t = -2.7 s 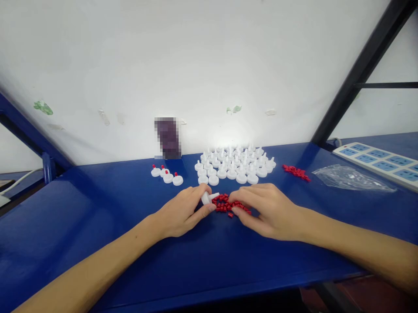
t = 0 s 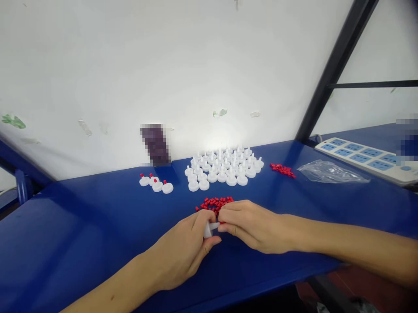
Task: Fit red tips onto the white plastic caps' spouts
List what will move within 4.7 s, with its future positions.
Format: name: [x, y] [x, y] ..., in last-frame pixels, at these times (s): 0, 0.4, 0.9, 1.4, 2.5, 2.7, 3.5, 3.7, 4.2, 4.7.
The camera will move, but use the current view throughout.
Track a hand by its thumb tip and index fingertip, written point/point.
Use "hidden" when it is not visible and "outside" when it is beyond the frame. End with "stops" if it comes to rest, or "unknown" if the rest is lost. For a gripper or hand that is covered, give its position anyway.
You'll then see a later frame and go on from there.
white plastic spout cap: [208, 230] [213, 232] [215, 239] [212, 229] [202, 242] [199, 237] [205, 243] [197, 232] [185, 213] [177, 201]
small red tip: [220, 224] hidden hidden hidden [218, 238] [213, 229] [209, 239] [199, 218] [184, 185] [175, 194]
left hand: [214, 236]/[216, 232] [223, 235]/[221, 243] [221, 218]/[220, 238] [222, 231]/[221, 224] [217, 245]/[203, 249] [199, 212]/[198, 243] [202, 228]/[196, 252] [206, 235]/[195, 252] [183, 186]/[187, 185] [182, 196]/[175, 198]
right hand: [219, 228]/[229, 237] [222, 231]/[234, 239] [222, 227]/[231, 235] [219, 218]/[229, 236] [220, 240]/[224, 236] [214, 230]/[221, 231] [213, 237]/[225, 253] [211, 240]/[222, 256] [232, 177]/[232, 173] [230, 181]/[231, 183]

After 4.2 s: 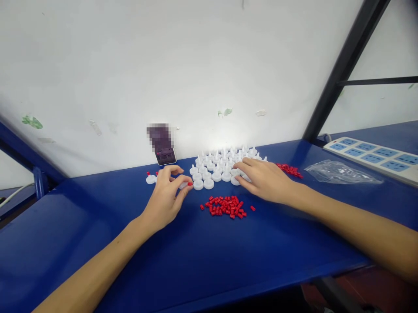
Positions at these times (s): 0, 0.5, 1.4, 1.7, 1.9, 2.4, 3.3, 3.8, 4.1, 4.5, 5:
white plastic spout cap: [190, 209] [183, 199] [168, 187] stops
white plastic spout cap: [235, 180] [232, 184] [209, 207] [201, 204] [202, 205] [201, 205] [210, 219] [211, 217] [213, 218] [213, 221] [214, 226]
small red tip: [190, 183] [180, 192] [166, 181] stops
small red tip: hidden hidden hidden hidden hidden [216, 210] [219, 210] [221, 210] [222, 210] [222, 214] [223, 217]
left hand: [189, 184]/[192, 183] [187, 194]/[181, 196] [210, 215]/[217, 201] [201, 208]/[207, 200] [203, 210]/[207, 203] [202, 208]/[207, 206] [222, 233]/[215, 217] [219, 222]/[214, 223] [221, 226]/[214, 222] [223, 228]/[214, 229] [223, 234]/[216, 227]
right hand: [237, 176]/[237, 172] [235, 180]/[236, 182] [223, 208]/[218, 208] [224, 217]/[223, 207] [223, 218]/[220, 213] [220, 213]/[221, 213] [222, 211]/[221, 213] [226, 209]/[227, 215] [225, 210]/[231, 221] [226, 214]/[233, 225] [228, 219]/[239, 232]

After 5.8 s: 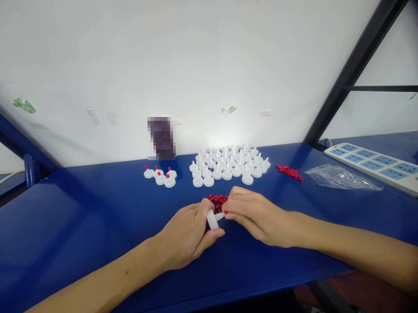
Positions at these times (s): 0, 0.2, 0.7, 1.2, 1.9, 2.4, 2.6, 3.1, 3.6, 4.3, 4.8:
white plastic spout cap: [213, 219] [213, 221] [211, 224] [212, 220] [188, 185] [170, 191] [161, 183] stops
white plastic spout cap: [248, 179] [248, 179] [248, 179] [248, 179] [247, 176] [242, 185] [241, 185] [216, 204] [197, 191] [198, 195] [211, 214]
small red tip: [225, 213] [226, 216] [224, 221] [207, 198] [192, 178] [177, 178] [171, 177] [157, 176] stops
left hand: [223, 229]/[214, 222] [222, 232]/[213, 228] [220, 233]/[211, 230] [213, 223]/[221, 210] [191, 188]/[188, 185] [175, 191]/[164, 193] [169, 182]/[156, 177] [219, 217]/[220, 192] [203, 195]/[202, 189] [204, 197]/[203, 197] [217, 220]/[219, 210]
right hand: [227, 214]/[231, 226] [227, 218]/[229, 225] [226, 223]/[223, 223] [225, 214]/[237, 227] [242, 175]/[244, 173] [242, 183]/[245, 186] [242, 184]/[244, 187] [226, 208]/[229, 209] [229, 198]/[234, 190] [227, 206]/[228, 206] [229, 210]/[225, 209]

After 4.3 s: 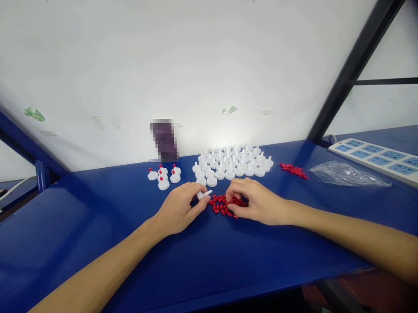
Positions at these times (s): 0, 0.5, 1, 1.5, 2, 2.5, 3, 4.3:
white plastic spout cap: [202, 196] [216, 213] [217, 213] [217, 213] [216, 219] [217, 221] [220, 237] [217, 231]
small red tip: [228, 204] [230, 207] [230, 208] [228, 208] [228, 211] [227, 213] hidden hidden
left hand: [209, 197]/[207, 198] [222, 220]/[224, 210] [223, 220]/[223, 212] [224, 225]/[223, 212] [231, 232]/[219, 220] [226, 228]/[221, 226] [231, 238]/[223, 233] [224, 203]/[225, 234]
right hand: [232, 206]/[233, 205] [233, 209]/[229, 208] [233, 213]/[224, 211] [234, 214]/[228, 214] [231, 215]/[225, 210] [230, 216]/[226, 215] [229, 225]/[240, 238] [229, 228]/[235, 227]

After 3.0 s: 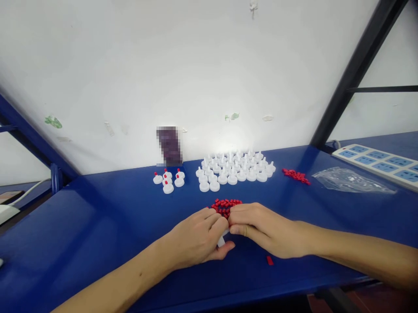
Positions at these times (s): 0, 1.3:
left hand: [232, 241]/[224, 237] [225, 207]/[226, 237]
right hand: [230, 229]/[241, 242] [230, 231]/[236, 231]

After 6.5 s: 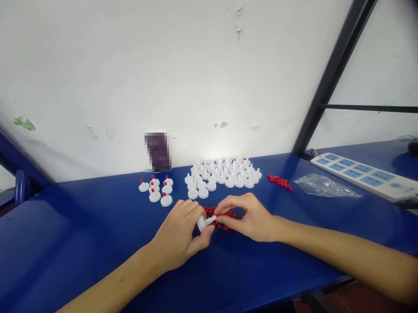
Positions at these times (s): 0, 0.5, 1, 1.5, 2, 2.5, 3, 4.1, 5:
white plastic spout cap: [204, 223] [204, 221] [205, 225] [207, 238] [209, 240] [212, 245] [212, 240] [188, 206] [153, 205]
white plastic spout cap: [230, 183] [230, 183] [230, 183] [230, 183] [230, 183] [230, 183] [230, 183] [231, 182] [228, 195]
small red tip: [217, 217] [218, 218] [216, 218] [217, 229] hidden hidden hidden [190, 204] hidden
left hand: [210, 223]/[203, 227] [210, 225]/[205, 229] [211, 232]/[206, 231] [215, 245]/[208, 243] [216, 247]/[209, 246] [220, 250]/[211, 246] [222, 247]/[215, 237] [193, 208]/[190, 202] [158, 199]/[159, 187]
right hand: [218, 220]/[215, 218] [221, 224]/[218, 221] [218, 224]/[212, 220] [223, 231]/[213, 230] [227, 225]/[217, 232] [222, 239]/[224, 242] [222, 238]/[234, 245] [233, 183]/[229, 175] [230, 192]/[231, 195]

